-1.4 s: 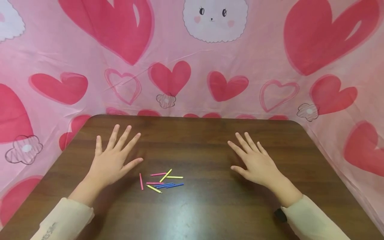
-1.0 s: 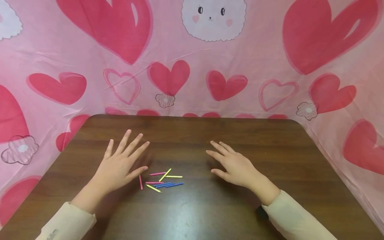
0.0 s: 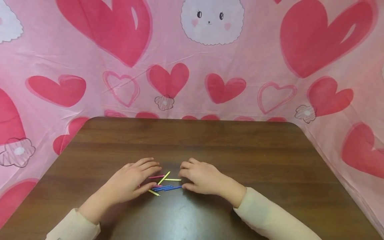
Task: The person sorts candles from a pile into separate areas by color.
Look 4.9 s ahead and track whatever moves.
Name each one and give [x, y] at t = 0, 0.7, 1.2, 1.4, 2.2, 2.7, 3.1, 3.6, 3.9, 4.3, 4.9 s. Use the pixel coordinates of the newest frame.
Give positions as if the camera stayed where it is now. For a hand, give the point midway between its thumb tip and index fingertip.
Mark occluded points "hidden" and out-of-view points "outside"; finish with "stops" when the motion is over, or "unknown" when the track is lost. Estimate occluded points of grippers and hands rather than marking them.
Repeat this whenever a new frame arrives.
blue candle: [172, 189] [172, 188] [173, 190] [175, 188] [198, 175] [216, 170] [222, 164] stops
left hand: [157, 179] [158, 189] [157, 191] [158, 192] [160, 193] stops
right hand: [180, 184] [179, 191] [180, 190] [183, 188] [205, 178] [223, 173] [229, 168] [228, 168] [228, 168] [228, 167] [219, 171]

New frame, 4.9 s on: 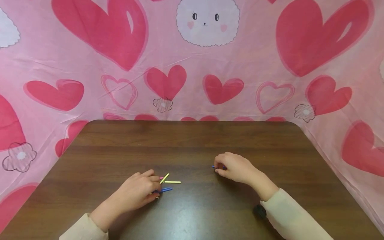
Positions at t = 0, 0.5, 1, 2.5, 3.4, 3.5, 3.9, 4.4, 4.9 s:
blue candle: [164, 189] [164, 189] [164, 189] [161, 185] [178, 166] [182, 165] [191, 164] [203, 163] [212, 163]
left hand: [157, 198] [156, 198] [155, 199] [150, 190] [170, 170] [174, 169] [184, 166] [196, 165] [205, 165]
right hand: [217, 173] [202, 184] [190, 194] [184, 202] [182, 206] [182, 206] [181, 208] [180, 210] [180, 212]

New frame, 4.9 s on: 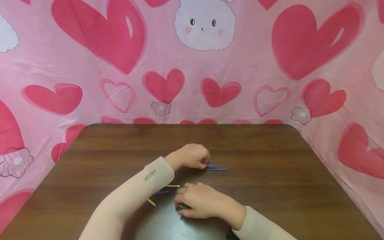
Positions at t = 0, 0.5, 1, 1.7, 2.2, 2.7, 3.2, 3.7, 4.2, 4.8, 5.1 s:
blue candle: [211, 165] [218, 167] stops
left hand: [204, 167] [211, 169] [214, 169] [208, 167] [197, 163] [186, 161] [171, 162] [155, 169] [146, 181] [145, 188] [145, 189]
right hand: [178, 214] [179, 215] [179, 215] [179, 215] [180, 215] [180, 211] [180, 203] [174, 198] [170, 195] [166, 196] [166, 196]

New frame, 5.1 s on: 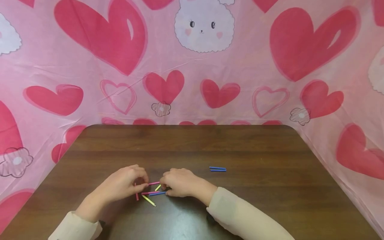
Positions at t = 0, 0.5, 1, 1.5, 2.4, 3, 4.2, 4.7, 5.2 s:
blue candle: [158, 194] [158, 193] [158, 194] [159, 194] [173, 190] [187, 183] [210, 167] [215, 164] [216, 165]
left hand: [145, 188] [147, 189] [146, 190] [145, 191] [146, 194] stops
right hand: [166, 196] [167, 195] [167, 194] [167, 194] [183, 190] [196, 184] [219, 170] [224, 168] [225, 168]

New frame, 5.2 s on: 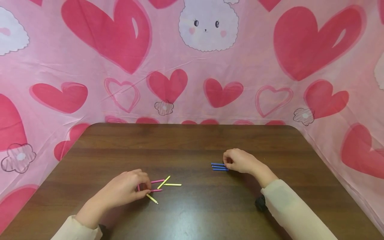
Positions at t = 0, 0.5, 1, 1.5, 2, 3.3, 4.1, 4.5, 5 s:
left hand: [148, 195] [149, 195] [149, 195] [150, 195] [149, 197] [151, 202] [149, 200] [147, 200] [146, 197]
right hand: [227, 167] [228, 168] [228, 168] [218, 169] [203, 175] [185, 191] [183, 200] stops

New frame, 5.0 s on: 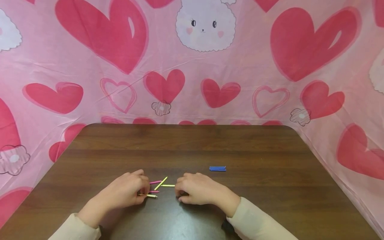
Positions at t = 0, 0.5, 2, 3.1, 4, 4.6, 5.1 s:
yellow candle: [149, 195] [146, 188] [178, 169] [187, 160] stops
left hand: [143, 199] [139, 192] [172, 171] [183, 162] [183, 161] [171, 158] [156, 162]
right hand: [179, 203] [179, 204] [177, 208] [177, 208] [177, 207] [179, 202] [180, 193]

